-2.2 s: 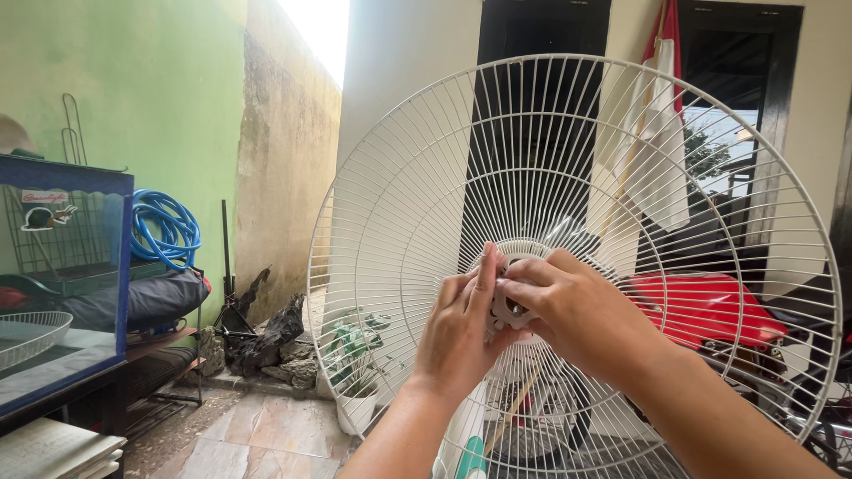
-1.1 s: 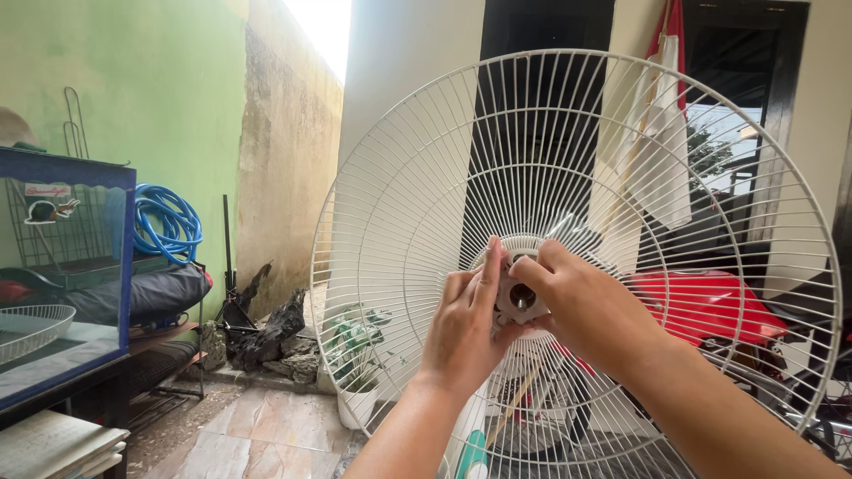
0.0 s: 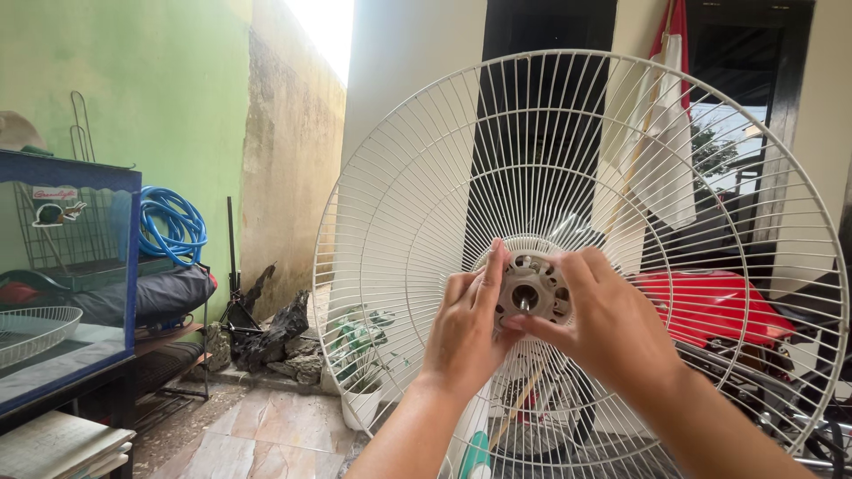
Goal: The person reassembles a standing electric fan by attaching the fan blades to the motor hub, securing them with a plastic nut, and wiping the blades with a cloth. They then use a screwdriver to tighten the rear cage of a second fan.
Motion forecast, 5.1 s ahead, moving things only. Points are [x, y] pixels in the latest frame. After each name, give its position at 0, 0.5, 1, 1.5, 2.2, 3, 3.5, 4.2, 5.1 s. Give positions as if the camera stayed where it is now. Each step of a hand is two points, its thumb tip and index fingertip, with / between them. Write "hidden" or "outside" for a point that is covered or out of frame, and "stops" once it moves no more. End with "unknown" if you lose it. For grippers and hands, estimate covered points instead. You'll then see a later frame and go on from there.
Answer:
left hand: [527, 333]/[489, 248] [530, 331]/[491, 245] [526, 331]/[490, 246] [529, 336]/[491, 247] [530, 338]/[491, 248] [529, 336]/[490, 248] [530, 336]/[490, 248] [524, 334]/[485, 250] [487, 345]/[484, 251]
right hand: [522, 327]/[556, 270] [572, 336]/[557, 286] [572, 327]/[561, 269] [578, 315]/[573, 320] [587, 319]/[558, 279] [576, 309]/[567, 318] [576, 314]/[572, 326] [510, 326]/[544, 286] [520, 335]/[503, 270]

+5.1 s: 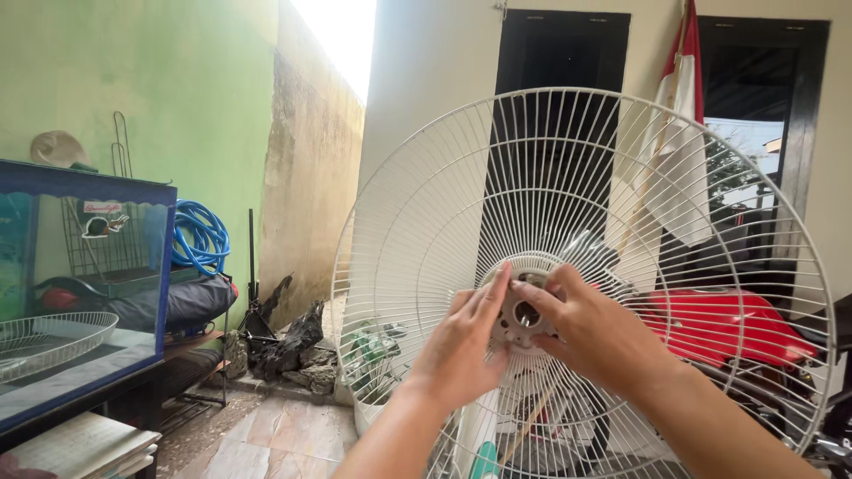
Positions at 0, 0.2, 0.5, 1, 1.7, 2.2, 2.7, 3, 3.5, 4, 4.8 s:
white plastic lock nut: [527, 314] [529, 314] [535, 314] [536, 313] [536, 317] [541, 316] [553, 320] [542, 322] [547, 325] [540, 321] [536, 315]
left hand: [501, 354]/[498, 264] [437, 303]/[448, 246] [356, 291]/[355, 299] [350, 313]/[353, 325] [341, 319]/[320, 294] [348, 320]/[340, 319] [353, 323]/[346, 327] [349, 326]/[342, 330] [351, 330]/[341, 331] [351, 332]/[344, 335] [364, 325]/[353, 325]
right hand: [532, 344]/[516, 282] [519, 340]/[510, 294] [527, 344]/[540, 301] [509, 313]/[559, 309] [521, 342]/[522, 297] [536, 342]/[536, 303] [522, 318]/[571, 324] [515, 320]/[557, 311] [549, 358]/[565, 302] [528, 338]/[559, 291] [528, 333]/[564, 290]

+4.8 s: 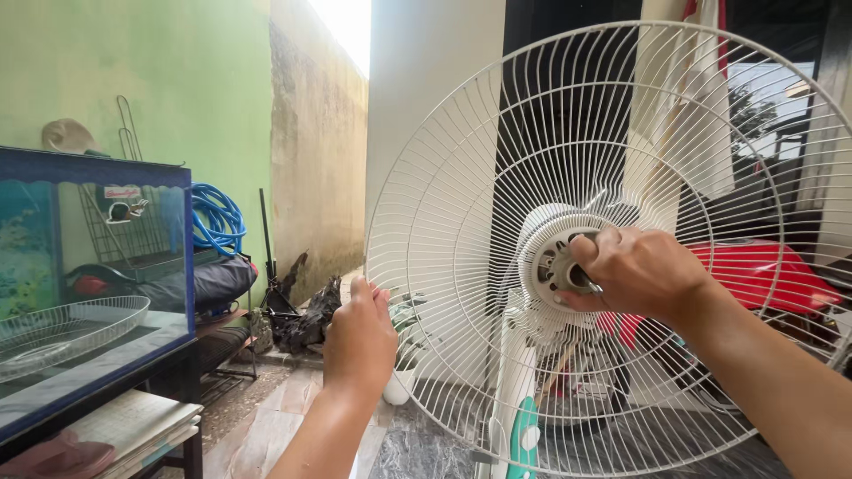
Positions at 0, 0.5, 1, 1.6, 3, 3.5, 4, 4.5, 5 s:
white plastic lock nut: [579, 273] [582, 280] [561, 229] stops
left hand: [384, 293]/[372, 294] [387, 305]/[375, 307] [400, 361]/[371, 328] [533, 442]/[513, 402] outside outside outside outside outside
right hand: [562, 296]/[602, 249] [561, 300]/[609, 268] [592, 326]/[623, 258] [633, 452]/[622, 380] outside outside outside outside outside

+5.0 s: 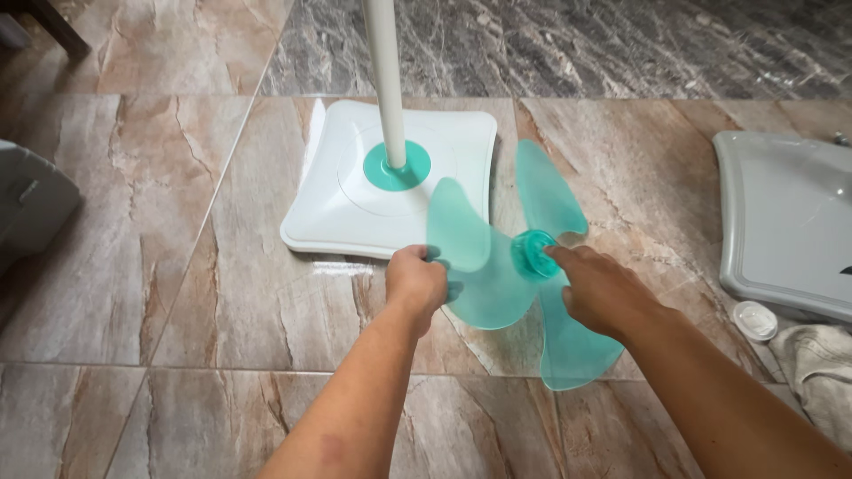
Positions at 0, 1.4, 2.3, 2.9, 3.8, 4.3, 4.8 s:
left hand: [436, 268]/[438, 254] outside unknown
right hand: [574, 294]/[550, 249] outside unknown

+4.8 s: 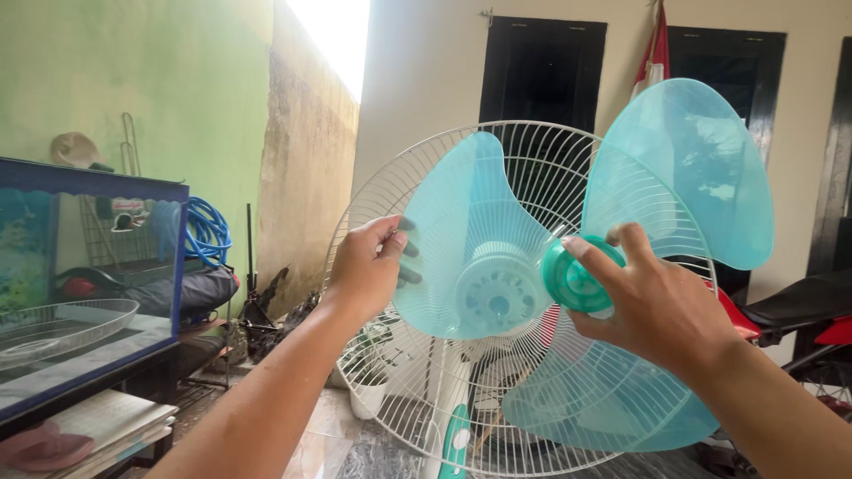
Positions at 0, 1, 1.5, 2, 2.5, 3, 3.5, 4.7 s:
translucent teal fan blade: [583, 274] [516, 337] [517, 340] [519, 337] [518, 335] [525, 337] [527, 335] [529, 326]
left hand: [402, 235]/[411, 230] [332, 281]/[334, 276] [342, 287]/[342, 282] [351, 294]/[344, 279] [462, 264]/[469, 212] [390, 207]/[371, 184] [368, 215]/[381, 217] [379, 219]/[380, 220]
right hand: [577, 319]/[562, 232] [507, 383]/[535, 299] [510, 384]/[536, 303] [514, 378]/[535, 302] [517, 376]/[533, 299] [521, 383]/[537, 300] [520, 381]/[543, 298] [510, 361]/[558, 302]

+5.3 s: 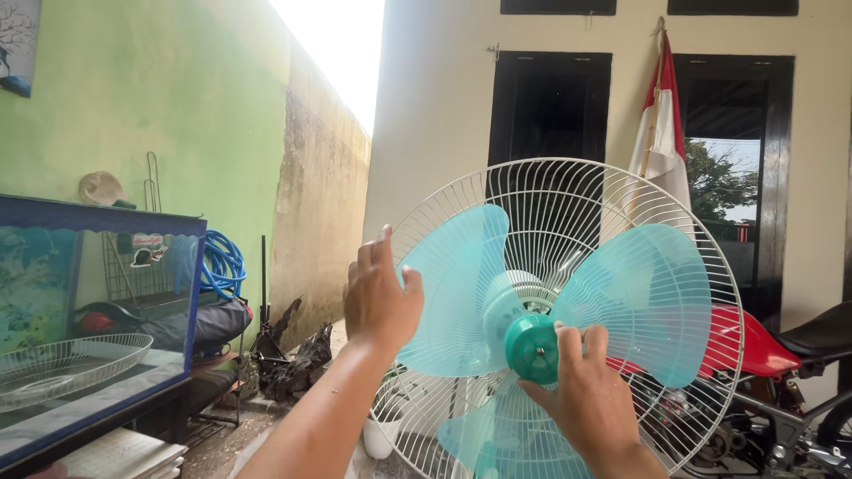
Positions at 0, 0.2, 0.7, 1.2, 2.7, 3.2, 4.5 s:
left hand: [407, 268]/[385, 229] [416, 272]/[405, 218] [456, 253]/[436, 235] [469, 200]/[469, 210] [481, 278]/[468, 228] [528, 317]/[513, 310] outside
right hand: [523, 387]/[562, 322] [527, 390]/[563, 324] [531, 391]/[561, 328] [529, 387]/[559, 328] [570, 413]/[570, 329] [661, 443]/[654, 373] outside

